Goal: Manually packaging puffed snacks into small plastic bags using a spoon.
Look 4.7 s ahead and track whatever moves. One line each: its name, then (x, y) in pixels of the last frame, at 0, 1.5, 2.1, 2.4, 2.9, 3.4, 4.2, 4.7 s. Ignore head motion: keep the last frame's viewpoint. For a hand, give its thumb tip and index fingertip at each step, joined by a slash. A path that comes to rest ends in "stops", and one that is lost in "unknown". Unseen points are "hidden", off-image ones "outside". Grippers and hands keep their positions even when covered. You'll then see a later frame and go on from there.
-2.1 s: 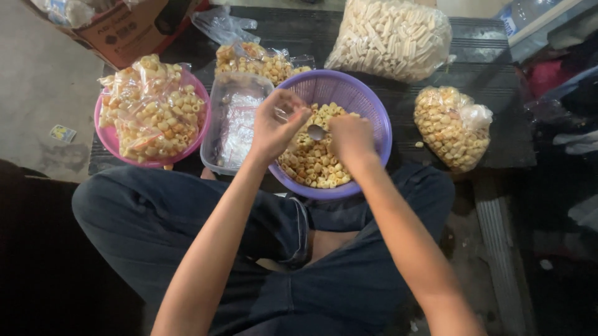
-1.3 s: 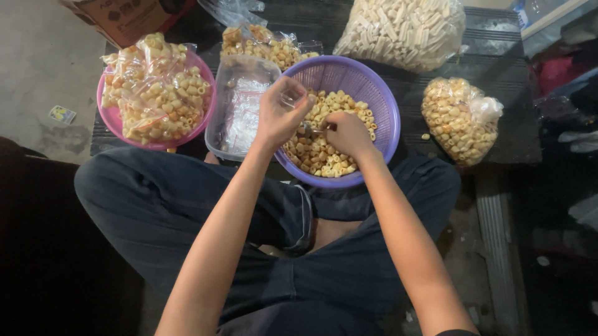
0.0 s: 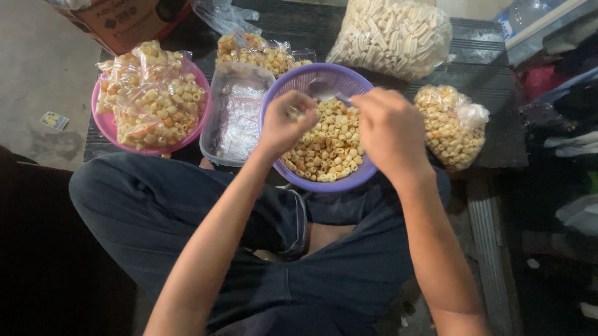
metal spoon: (344, 99) (332, 134) (329, 105) (325, 129) (331, 141) (355, 116) (328, 105) (319, 117)
small clear plastic bag: (298, 116) (257, 116) (277, 106) (286, 102) (292, 108) (304, 117) stops
left hand: (317, 113)/(316, 104) (285, 104)/(262, 99) (297, 96)/(287, 96) (304, 99)/(294, 94) (313, 106)/(300, 104) (318, 119)/(305, 112) (315, 121)/(308, 104) (311, 127)/(308, 104)
right hand: (364, 112)/(349, 107) (342, 141)/(335, 137) (338, 125)/(332, 117) (329, 138)/(325, 135) (338, 144)/(329, 141) (374, 125)/(360, 116) (353, 119)/(341, 117) (338, 128)/(326, 124)

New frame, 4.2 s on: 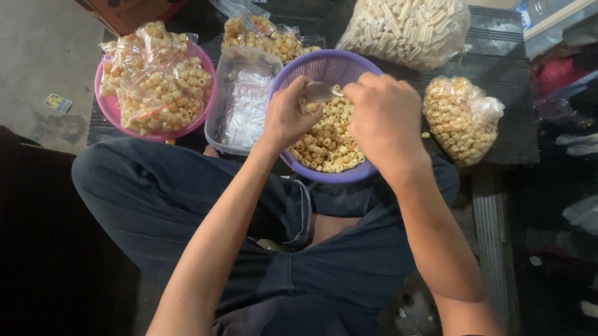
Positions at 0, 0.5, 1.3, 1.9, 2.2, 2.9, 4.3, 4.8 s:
metal spoon: (338, 93) (329, 105) (333, 84) (339, 84) (345, 98) (343, 113) (354, 121) (344, 105)
small clear plastic bag: (311, 107) (309, 108) (320, 113) (270, 120) (267, 120) (270, 120) (306, 102) (317, 106)
left hand: (324, 109)/(317, 91) (320, 115)/(318, 91) (328, 122)/(314, 69) (307, 112)/(292, 109) (294, 105)/(280, 106) (299, 107)/(283, 110) (326, 106)/(313, 96) (328, 121)/(319, 97)
right hand: (364, 108)/(352, 106) (347, 118)/(335, 113) (326, 110)/(327, 114) (334, 106)/(338, 116) (340, 116)/(343, 124) (341, 120)/(347, 125) (368, 126)/(356, 127) (356, 113)/(343, 111)

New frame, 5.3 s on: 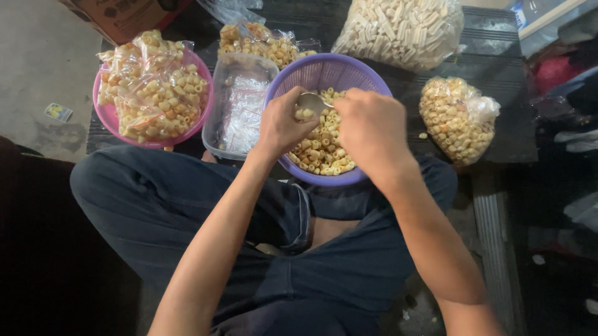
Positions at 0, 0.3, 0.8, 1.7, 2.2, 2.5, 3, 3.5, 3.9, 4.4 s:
metal spoon: (329, 105) (329, 106) (343, 120) (338, 130) (331, 133) (331, 133) hidden hidden hidden hidden
small clear plastic bag: (306, 112) (303, 110) (268, 105) (263, 115) (263, 110) (275, 114) (322, 114) (328, 116) (329, 120) (329, 123)
left hand: (319, 121)/(312, 101) (318, 118)/(313, 93) (295, 99)/(271, 63) (289, 101)/(272, 104) (293, 103)/(271, 95) (305, 111)/(287, 103) (353, 114)/(323, 90) (332, 116)/(322, 115) (328, 113)/(324, 113) (323, 116)/(324, 116)
right hand: (348, 117)/(342, 120) (351, 115)/(345, 117) (353, 126)/(348, 124) (346, 135)/(341, 133) (344, 137)/(335, 134) (340, 137)/(334, 134) (332, 131)/(325, 116) (327, 123)/(329, 117) (332, 116)/(329, 116) (332, 117)/(330, 122)

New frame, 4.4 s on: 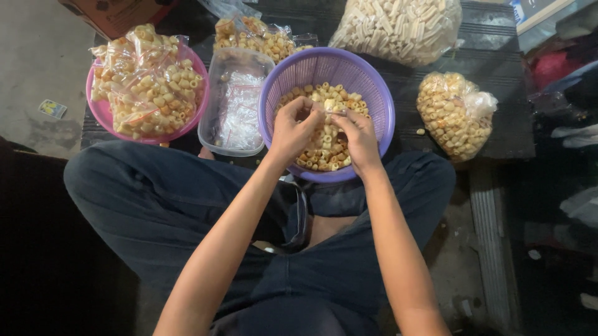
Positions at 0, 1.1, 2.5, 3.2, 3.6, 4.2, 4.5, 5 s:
metal spoon: hidden hidden (323, 128) (323, 124) (352, 96) (349, 94) (342, 113) (322, 125)
small clear plastic bag: (326, 119) (321, 115) (286, 104) (294, 107) (304, 110) (275, 110) (257, 114) (260, 114)
left hand: (321, 112)/(322, 112) (339, 119)/(322, 103) (314, 91)/(301, 90) (314, 101)/(301, 96) (320, 114)/(304, 104) (301, 103)/(290, 95) (284, 102)/(267, 101) (285, 100)/(263, 92)
right hand: (329, 112)/(328, 118) (332, 117)/(336, 98) (333, 134)/(329, 130) (332, 125)/(321, 124) (370, 105)/(358, 100) (362, 103)/(353, 99) (353, 118)/(345, 115) (332, 126)/(325, 127)

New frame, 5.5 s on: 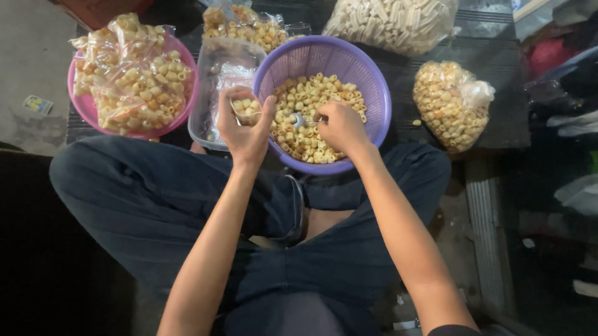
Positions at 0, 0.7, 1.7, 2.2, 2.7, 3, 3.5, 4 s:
metal spoon: (313, 122) (351, 95) (330, 121) (322, 119) hidden hidden hidden hidden
small clear plastic bag: (247, 110) (298, 105) (251, 111) (261, 117) (306, 120) (307, 114) stops
left hand: (272, 97)/(252, 96) (310, 109)/(297, 96) (277, 96)/(253, 84) (284, 109)/(264, 103) (321, 116)/(315, 95) (322, 107)/(302, 88) (323, 104)/(312, 88) (310, 112)/(306, 88)
right hand: (323, 122)/(315, 124) (374, 98)/(359, 96) (342, 119)/(336, 117) (330, 112)/(331, 108) (322, 114)/(319, 114) (322, 109)/(321, 111) stops

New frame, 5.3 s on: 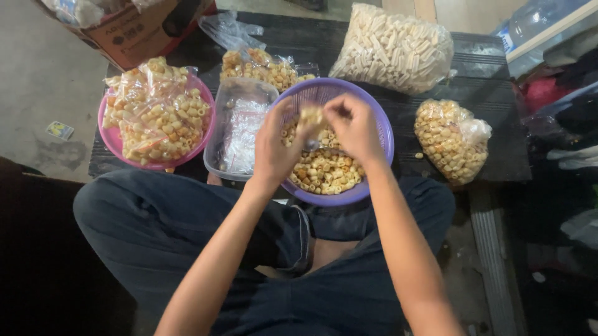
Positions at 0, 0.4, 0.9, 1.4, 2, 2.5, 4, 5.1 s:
small clear plastic bag: (312, 122) (306, 67) (301, 74) stops
small clear plastic bag: hidden hidden hidden hidden hidden (245, 127) (301, 137) (323, 176)
left hand: (314, 126)/(293, 96) (286, 143)/(292, 119) (291, 125)/(284, 111) (257, 137)/(254, 126) (262, 142)/(247, 125) (260, 147)/(253, 144) (295, 131)/(297, 131) (321, 154)/(324, 150)
right hand: (322, 111)/(322, 110) (317, 52)/(311, 58) (313, 62)/(304, 60) (355, 136)/(352, 133) (353, 148)/(348, 143) (349, 147)/(347, 143) (335, 121)/(333, 114) (344, 169)/(341, 162)

